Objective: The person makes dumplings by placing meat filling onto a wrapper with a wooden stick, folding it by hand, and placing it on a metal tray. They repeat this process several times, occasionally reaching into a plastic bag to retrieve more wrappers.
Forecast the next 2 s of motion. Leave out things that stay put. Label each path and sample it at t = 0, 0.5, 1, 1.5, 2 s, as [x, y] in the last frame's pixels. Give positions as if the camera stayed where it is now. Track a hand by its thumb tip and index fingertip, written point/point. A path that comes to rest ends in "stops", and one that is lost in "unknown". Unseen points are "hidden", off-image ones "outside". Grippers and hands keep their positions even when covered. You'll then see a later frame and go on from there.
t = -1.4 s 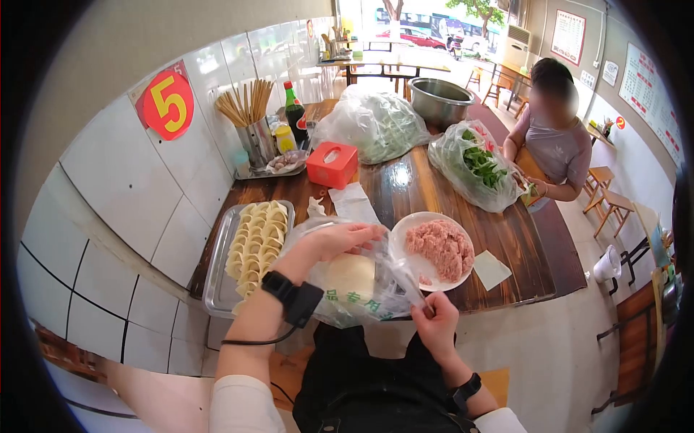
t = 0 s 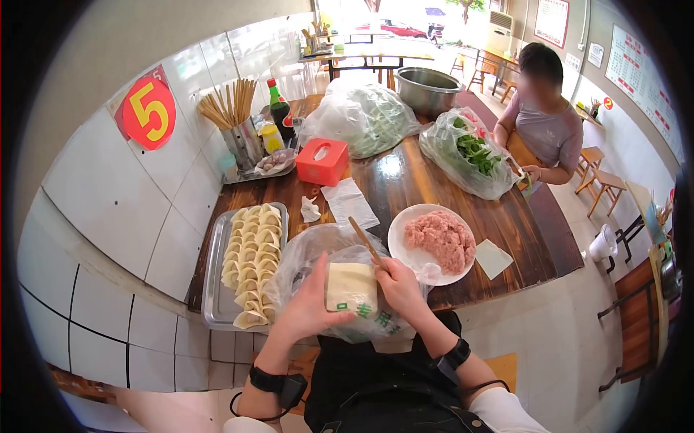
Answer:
wooden stick: [367, 242] [379, 253] [355, 241] [377, 270] [407, 286]
left hand: [353, 315]/[325, 258] [361, 313]/[330, 266] [352, 310]/[321, 272] [345, 314]/[318, 276] [327, 333]/[323, 314]
right hand: [377, 267]/[374, 261] [385, 280]/[377, 278] [370, 262]/[365, 254] [384, 296]/[379, 304] [416, 314]/[408, 307]

